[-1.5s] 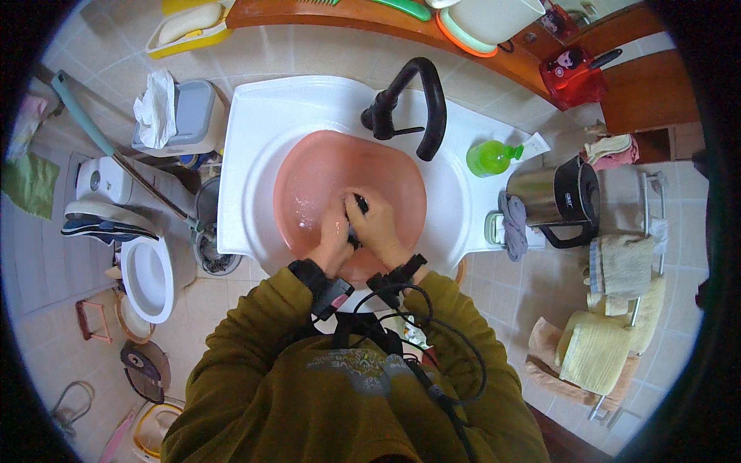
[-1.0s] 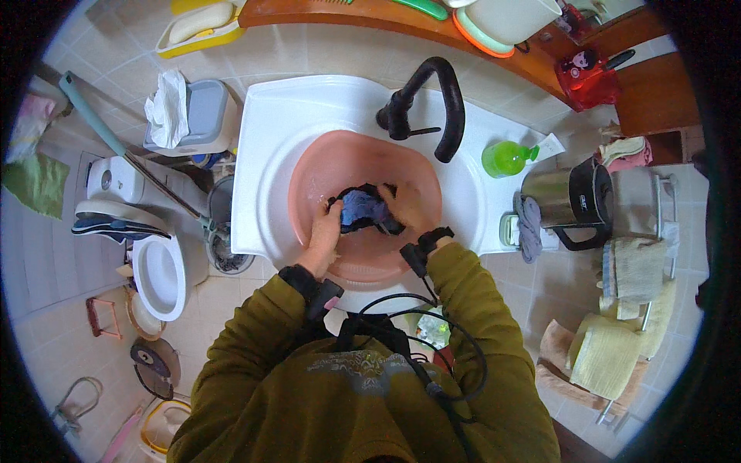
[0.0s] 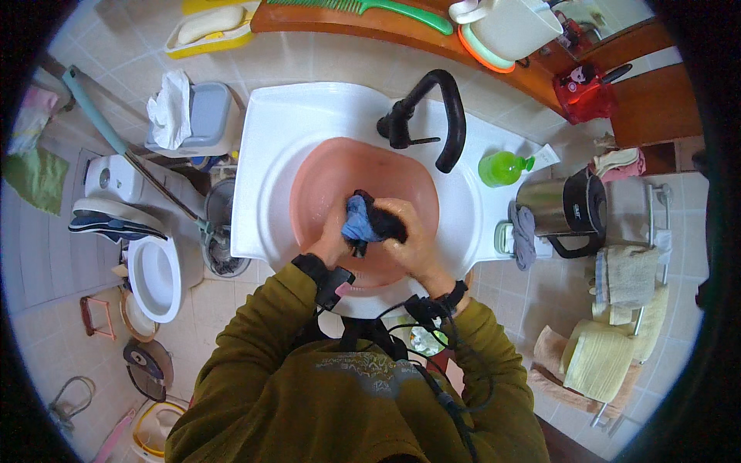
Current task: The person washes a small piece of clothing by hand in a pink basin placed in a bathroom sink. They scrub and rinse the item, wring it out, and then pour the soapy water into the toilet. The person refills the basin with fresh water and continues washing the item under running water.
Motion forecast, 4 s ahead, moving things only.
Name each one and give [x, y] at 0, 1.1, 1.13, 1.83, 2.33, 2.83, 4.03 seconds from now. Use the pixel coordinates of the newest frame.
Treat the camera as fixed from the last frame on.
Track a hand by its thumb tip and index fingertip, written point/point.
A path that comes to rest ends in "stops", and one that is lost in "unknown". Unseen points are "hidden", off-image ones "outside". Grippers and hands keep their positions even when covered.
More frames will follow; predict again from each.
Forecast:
black and blue garment: [368, 221] [360, 209] [361, 210] [376, 218] [365, 214] [373, 223] [387, 260]
left hand: [348, 192]/[366, 196] [343, 203]/[342, 201] [341, 202]/[340, 200] [339, 186]/[353, 193] [350, 195]/[373, 198] [354, 207]/[354, 209] [366, 210]/[390, 224]
right hand: [385, 240]/[378, 207] [385, 202]/[385, 188] [383, 211]/[382, 196] [399, 234]/[392, 203] [356, 232]/[356, 206] [386, 183]/[388, 179] [408, 280]/[398, 259]

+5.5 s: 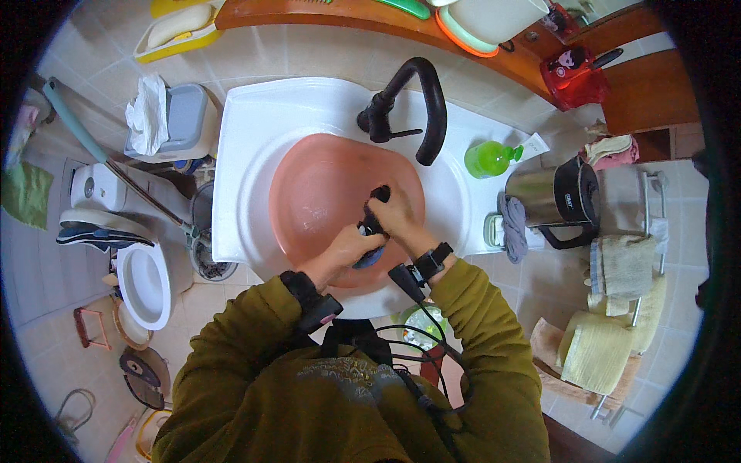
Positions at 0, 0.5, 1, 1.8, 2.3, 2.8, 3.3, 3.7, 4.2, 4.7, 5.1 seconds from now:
black and blue garment: [372, 228] [360, 231] [371, 236] [370, 220] [367, 233] [367, 234] [372, 226] [357, 221] [326, 217] [334, 221] [320, 217]
left hand: [384, 240]/[379, 237] [367, 256]/[367, 244] [374, 255]/[369, 246] [370, 190]/[362, 203] [368, 195]/[359, 210] [373, 195]/[362, 209] [375, 182]/[372, 179] [371, 175]/[375, 180] [338, 176]/[344, 190] [360, 177]/[360, 194] [357, 168]/[353, 189]
right hand: [371, 199]/[376, 190] [387, 236]/[371, 208] [390, 235]/[387, 223] [386, 230]/[392, 215] [372, 255]/[366, 247] [355, 257]/[355, 253] [367, 252]/[351, 231] [356, 244]/[366, 204] [364, 232]/[368, 210] [340, 245]/[347, 225] [334, 244]/[335, 232]

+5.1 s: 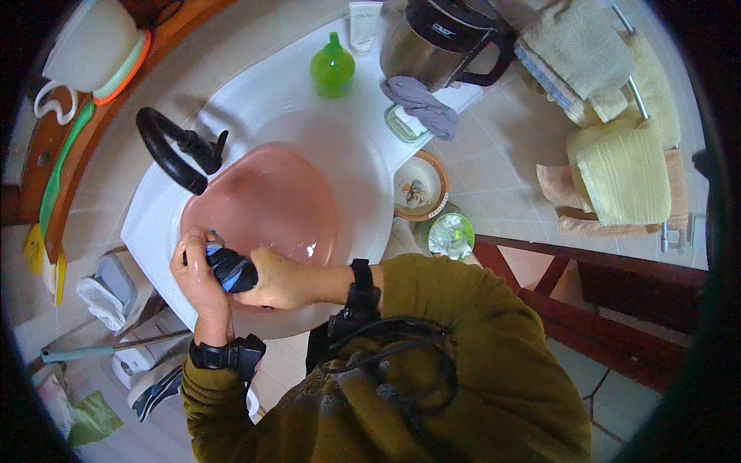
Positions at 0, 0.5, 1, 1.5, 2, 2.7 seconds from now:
black and blue garment: [230, 269] [228, 269] [230, 271] [351, 223] [449, 185] [448, 194]
left hand: [194, 229]/[212, 241] [198, 229]/[213, 244] [200, 240]/[214, 246] [322, 209]/[319, 188] [332, 202]/[341, 205] [391, 264]/[398, 267]
right hand: [230, 299]/[234, 281] [237, 300]/[253, 302] [244, 293]/[240, 273] [393, 241]/[378, 205] [454, 192]/[453, 190] [487, 245]/[483, 245]

